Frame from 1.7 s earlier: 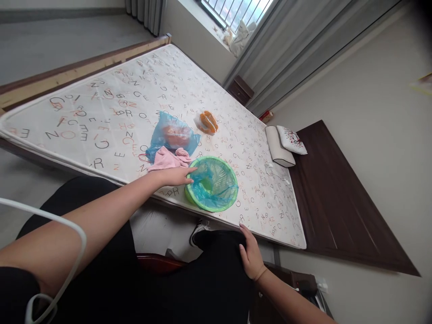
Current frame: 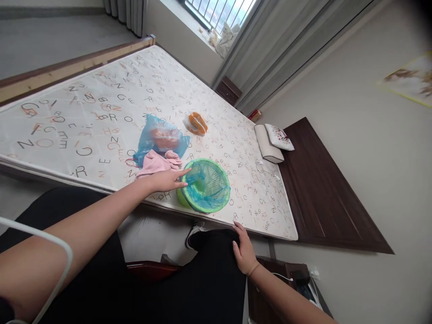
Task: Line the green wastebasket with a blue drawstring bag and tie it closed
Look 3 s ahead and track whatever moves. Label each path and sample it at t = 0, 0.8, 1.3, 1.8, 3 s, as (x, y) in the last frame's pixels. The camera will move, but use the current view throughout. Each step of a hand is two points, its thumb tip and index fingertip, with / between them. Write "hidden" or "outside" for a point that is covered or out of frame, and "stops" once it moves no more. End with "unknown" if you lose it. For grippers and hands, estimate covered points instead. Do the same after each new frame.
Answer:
right hand: (234, 241)/(232, 227) (234, 240)/(232, 226) (234, 240)/(232, 227) (234, 240)/(232, 227) (243, 216)/(245, 211)

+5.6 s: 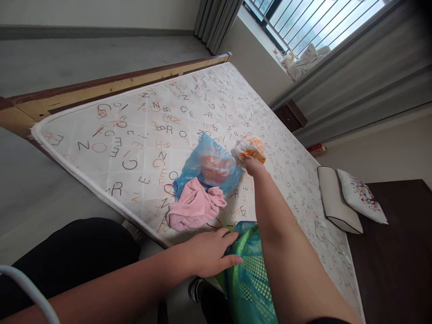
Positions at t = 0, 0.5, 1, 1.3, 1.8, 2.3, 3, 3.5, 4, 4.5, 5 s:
green plastic wastebasket: (246, 274) (264, 316) (264, 316) (264, 316) (264, 316) (264, 316) (256, 317) (254, 296) (257, 290) (259, 299) (258, 307)
blue drawstring bag: (250, 272) outside outside outside outside outside outside (272, 308) (275, 303) (270, 304) outside
orange and white plastic bag: hidden (248, 162) (223, 199) (230, 207) (233, 217) (276, 198) (268, 286) (257, 273) (247, 260) (249, 268) (246, 272)
left hand: (243, 262)/(241, 234) (228, 194)/(220, 185) (222, 192)/(218, 202) (223, 194)/(216, 212) (222, 191)/(218, 212) (217, 189)/(227, 208) (234, 256)/(215, 258) (220, 265)/(209, 257) (224, 250)/(220, 249) (232, 256)/(229, 249) (231, 281)/(228, 265)

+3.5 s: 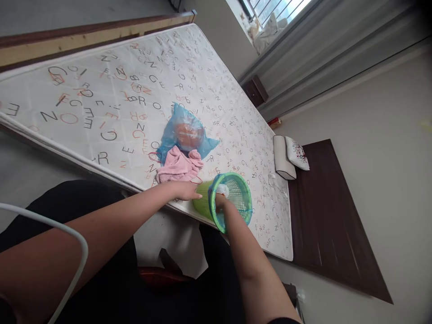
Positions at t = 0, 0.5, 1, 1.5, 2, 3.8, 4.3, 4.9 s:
green plastic wastebasket: (223, 202) (225, 199) (226, 203) (225, 205) (216, 214) (209, 200) (216, 192) (216, 192)
blue drawstring bag: (232, 200) (233, 198) (232, 205) (232, 207) (218, 216) (212, 205) (220, 201) (228, 193)
orange and white plastic bag: (226, 198) (220, 193) (221, 197) (219, 198) (210, 204) (205, 197) (210, 191) (217, 183)
left hand: (202, 198)/(194, 198) (204, 190)/(202, 192) (210, 193)/(208, 190) (210, 198)/(207, 193) (210, 181)/(204, 187) (214, 180)/(216, 180) (225, 191)/(231, 190) (191, 120)/(193, 136)

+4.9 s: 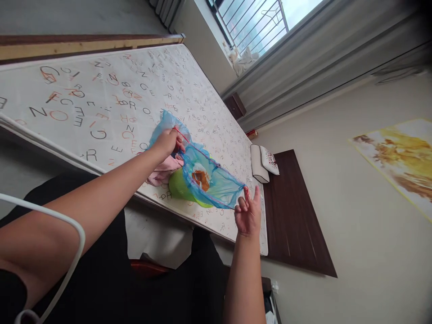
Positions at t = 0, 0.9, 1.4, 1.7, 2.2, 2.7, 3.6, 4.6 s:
blue drawstring bag: (208, 178) (201, 192) (214, 191) (205, 184) (206, 182) (200, 180) (206, 197) (206, 194)
left hand: (180, 126)/(181, 138) (220, 168)/(227, 161) (224, 195)/(225, 183) (226, 205)/(232, 193) (230, 207)/(234, 189) (230, 192)/(236, 193) (231, 186)/(229, 191) (224, 185)/(218, 191)
right hand: (248, 195)/(257, 186) (213, 174)/(212, 170) (260, 175)/(264, 174) (254, 175)/(255, 176) (263, 183)/(264, 185) (273, 180)/(269, 187) (255, 194)/(259, 190) (219, 199)/(220, 195)

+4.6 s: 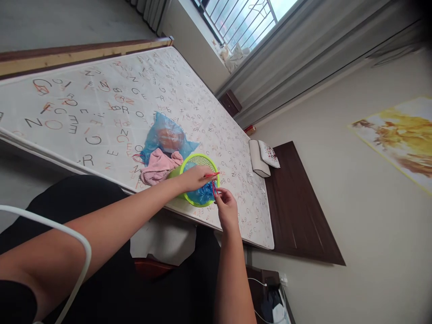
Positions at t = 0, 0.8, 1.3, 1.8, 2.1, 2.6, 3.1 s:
blue drawstring bag: (201, 189) (199, 185) (198, 187) (197, 183) (199, 182) (194, 176) (198, 178)
left hand: (217, 178)/(213, 185) (213, 188)/(213, 193) (211, 177)/(210, 183) (204, 170)/(207, 175) (205, 174)/(210, 177) (212, 199)/(219, 198) (215, 195)/(215, 201)
right hand: (214, 193)/(215, 190) (214, 186)/(214, 186) (215, 186)/(211, 184) (204, 188)/(200, 186) (202, 188)/(196, 185) (213, 187)/(216, 175) (216, 191)/(212, 187)

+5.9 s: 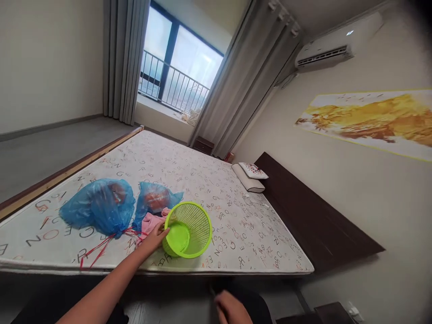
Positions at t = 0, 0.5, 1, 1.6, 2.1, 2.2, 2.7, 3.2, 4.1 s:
green plastic wastebasket: (187, 230) (192, 231) (192, 231) (192, 231) (192, 231) (194, 231) (194, 233) (207, 235) (196, 240)
pink cloth: (152, 225) (152, 225) (152, 225) (152, 225) (152, 225) (152, 225) (152, 225) (163, 229) (183, 245)
left hand: (172, 228)/(170, 222) (156, 247)/(152, 241) (154, 266)/(148, 255) (169, 256)/(165, 247) (159, 262)/(156, 250) (158, 264)/(156, 252) (160, 249)/(156, 237) (158, 240)/(157, 236) (162, 256)/(157, 254)

